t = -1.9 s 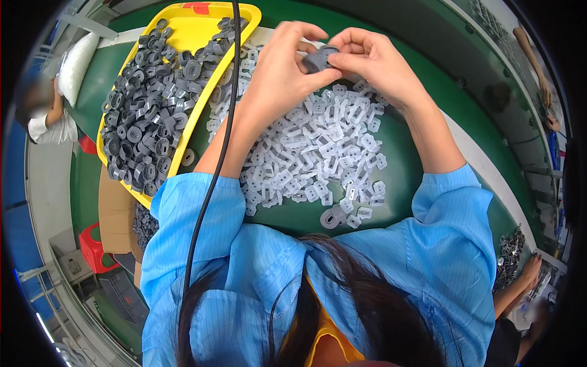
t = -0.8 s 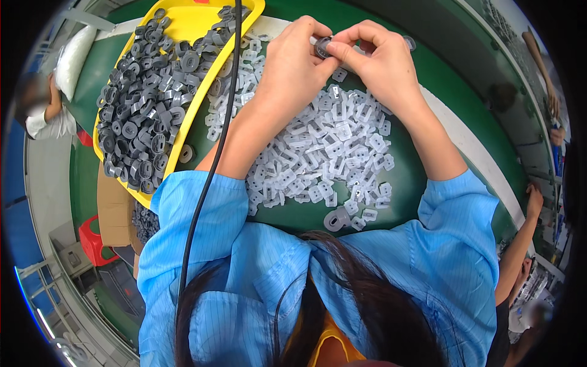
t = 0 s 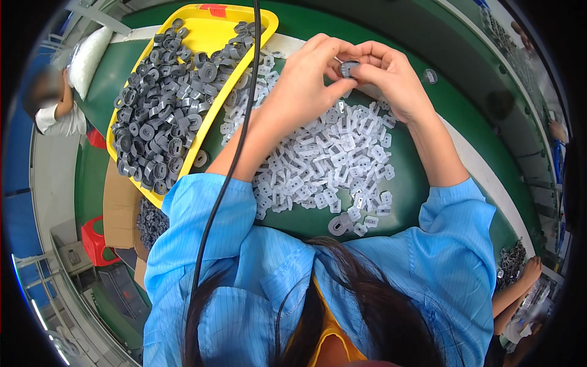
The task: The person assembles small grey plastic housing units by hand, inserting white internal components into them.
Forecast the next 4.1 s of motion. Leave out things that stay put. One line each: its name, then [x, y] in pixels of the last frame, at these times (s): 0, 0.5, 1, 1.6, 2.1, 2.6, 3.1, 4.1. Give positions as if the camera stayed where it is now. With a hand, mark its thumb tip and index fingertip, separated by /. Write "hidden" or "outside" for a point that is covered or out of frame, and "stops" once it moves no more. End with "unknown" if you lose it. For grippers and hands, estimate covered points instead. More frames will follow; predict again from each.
grey plastic housing: [349, 68] [438, 101] [515, 157] stops
grey plastic housing: hidden hidden hidden [321, 56] [335, 59] [334, 64] [338, 69] [449, 97]
left hand: [350, 79]/[354, 57] [257, 23]/[233, 20] [271, 14]/outside [323, 68]/[325, 42] [336, 74]/[336, 48] [335, 79]/[338, 52] [341, 80]/[345, 54] [327, 70]/[326, 43]
right hand: [354, 70]/[348, 61] [404, 74]/[407, 62] [351, 60]/[344, 54] [335, 78]/[338, 71] [342, 62]/[344, 57] [344, 71]/[346, 65] [347, 66]/[345, 64] [355, 86]/[353, 79]

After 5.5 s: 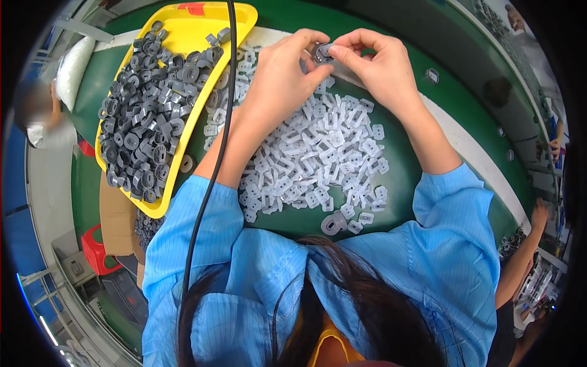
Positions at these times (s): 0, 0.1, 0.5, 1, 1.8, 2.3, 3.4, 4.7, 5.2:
grey plastic housing: [322, 53] [317, 54] [328, 59] [318, 47] [389, 38] stops
grey plastic housing: hidden hidden hidden [298, 61] [274, 42] [284, 58] [331, 35] [410, 57] [410, 57]
left hand: [332, 69]/[324, 43] [327, 67]/[321, 42] [331, 75]/[333, 48] [314, 69]/[317, 40] [294, 51]/[288, 35] [305, 61]/[298, 40] [309, 76]/[301, 52] [307, 66]/[299, 42] [300, 66]/[294, 44]
right hand: [330, 53]/[335, 48] [328, 55]/[333, 50] [331, 53]/[331, 50] [326, 51]/[326, 44] [316, 66]/[324, 63] [305, 60]/[311, 52] [338, 32]/[338, 31] [331, 58]/[328, 55] [302, 57]/[307, 51]

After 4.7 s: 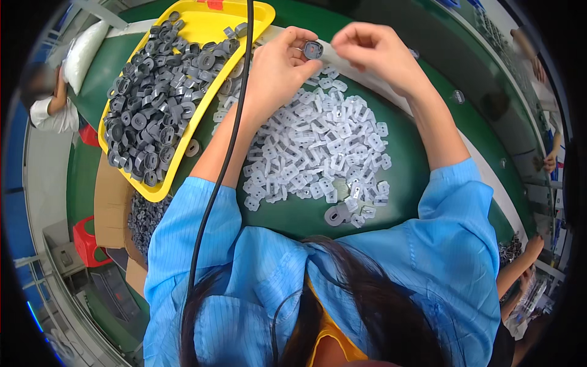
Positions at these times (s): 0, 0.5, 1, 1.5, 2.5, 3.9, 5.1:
grey plastic housing: [313, 50] [303, 53] [324, 57] [348, 35] [462, 99] stops
grey plastic housing: hidden hidden hidden hidden [308, 47] [336, 56] [413, 58]
grey plastic housing: hidden hidden hidden hidden [290, 57] [308, 64] [308, 55]
left hand: [318, 64]/[313, 41] [312, 64]/[309, 43] [329, 77]/[331, 51] [278, 26]/[264, 2] [319, 55]/[307, 38] [325, 71]/[333, 49] [325, 71]/[316, 52]
right hand: [342, 58]/[340, 55] [315, 55]/[320, 50] [324, 61]/[325, 61] [344, 39]/[344, 32] [340, 66]/[341, 61] [335, 58]/[334, 54] [331, 53]/[322, 52]

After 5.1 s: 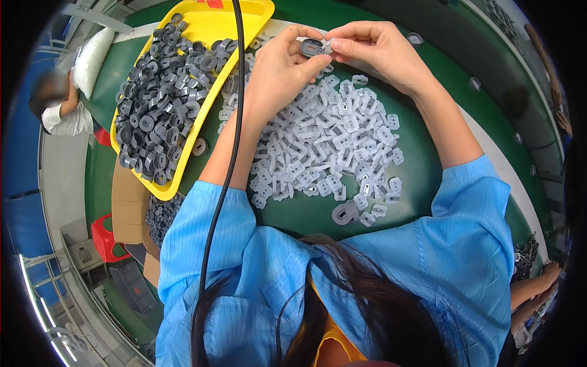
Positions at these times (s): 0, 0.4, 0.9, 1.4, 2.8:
grey plastic housing: [312, 47] [315, 47] [318, 45] [326, 45] hidden
left hand: [330, 62]/[320, 43] [329, 61]/[322, 38] [337, 59]/[312, 38] [336, 61]/[320, 37] [222, 60]/[238, 29]
right hand: [334, 43]/[326, 42] [337, 39]/[331, 28] [327, 39]/[326, 30] [331, 41]/[336, 30] [387, 21]/[388, 7]

